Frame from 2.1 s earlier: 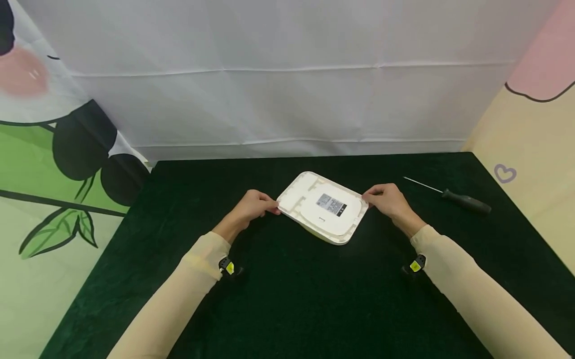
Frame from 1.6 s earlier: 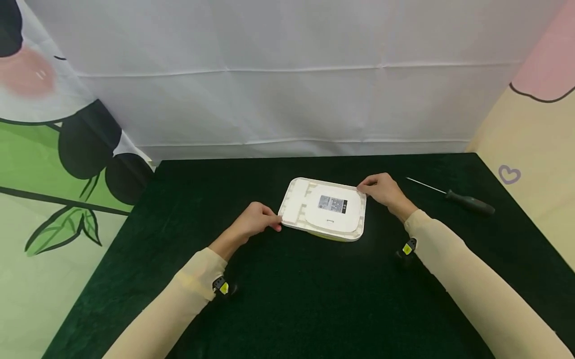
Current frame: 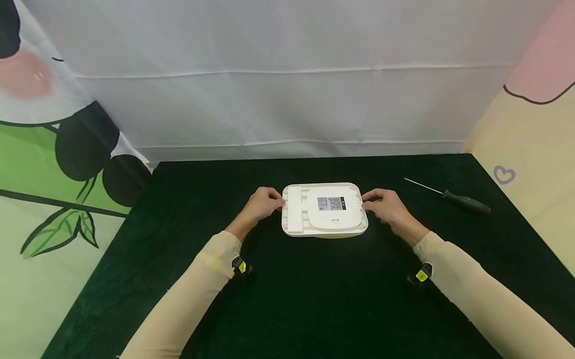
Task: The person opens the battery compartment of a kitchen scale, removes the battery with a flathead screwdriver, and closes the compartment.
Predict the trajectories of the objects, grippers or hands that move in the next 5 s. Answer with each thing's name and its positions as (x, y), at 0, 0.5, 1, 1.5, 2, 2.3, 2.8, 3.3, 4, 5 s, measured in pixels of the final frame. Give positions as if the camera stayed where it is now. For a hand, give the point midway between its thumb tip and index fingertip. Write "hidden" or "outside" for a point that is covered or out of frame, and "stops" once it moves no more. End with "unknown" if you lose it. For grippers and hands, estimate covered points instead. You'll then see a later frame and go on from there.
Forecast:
white battery cover: (334, 216) (334, 216) (334, 216) (334, 216) (336, 213) (336, 213) (335, 212) (332, 213) (332, 214) (369, 205)
left hand: (276, 201) (277, 197) (290, 203) stops
right hand: (355, 202) (353, 199) (329, 211) (328, 211) (328, 211) (328, 210) (328, 210) (329, 216) (328, 221) (367, 210)

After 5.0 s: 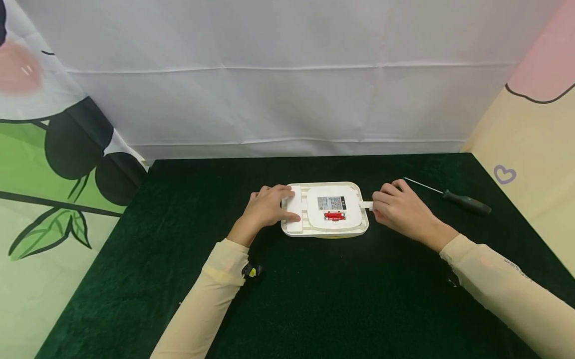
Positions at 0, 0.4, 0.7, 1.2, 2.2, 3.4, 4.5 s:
white battery cover: (370, 205) (397, 204) (405, 208) stops
dark-handled flathead screwdriver: (451, 195) (451, 195) (451, 195) (451, 195) (451, 195) (450, 194) (389, 181)
right hand: (367, 210) (393, 209) (400, 213) (399, 215) (439, 197) (443, 195) (386, 179)

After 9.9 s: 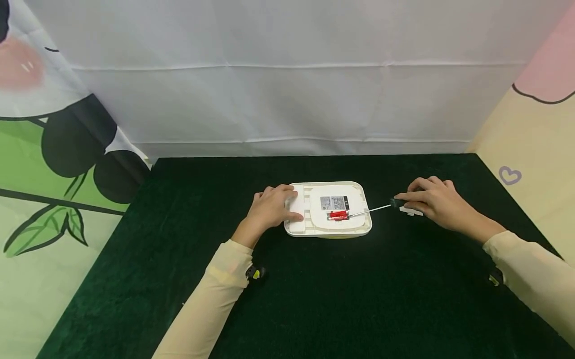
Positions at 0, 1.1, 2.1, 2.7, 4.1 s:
red battery: hidden (339, 213) (339, 213) (339, 213) (353, 208)

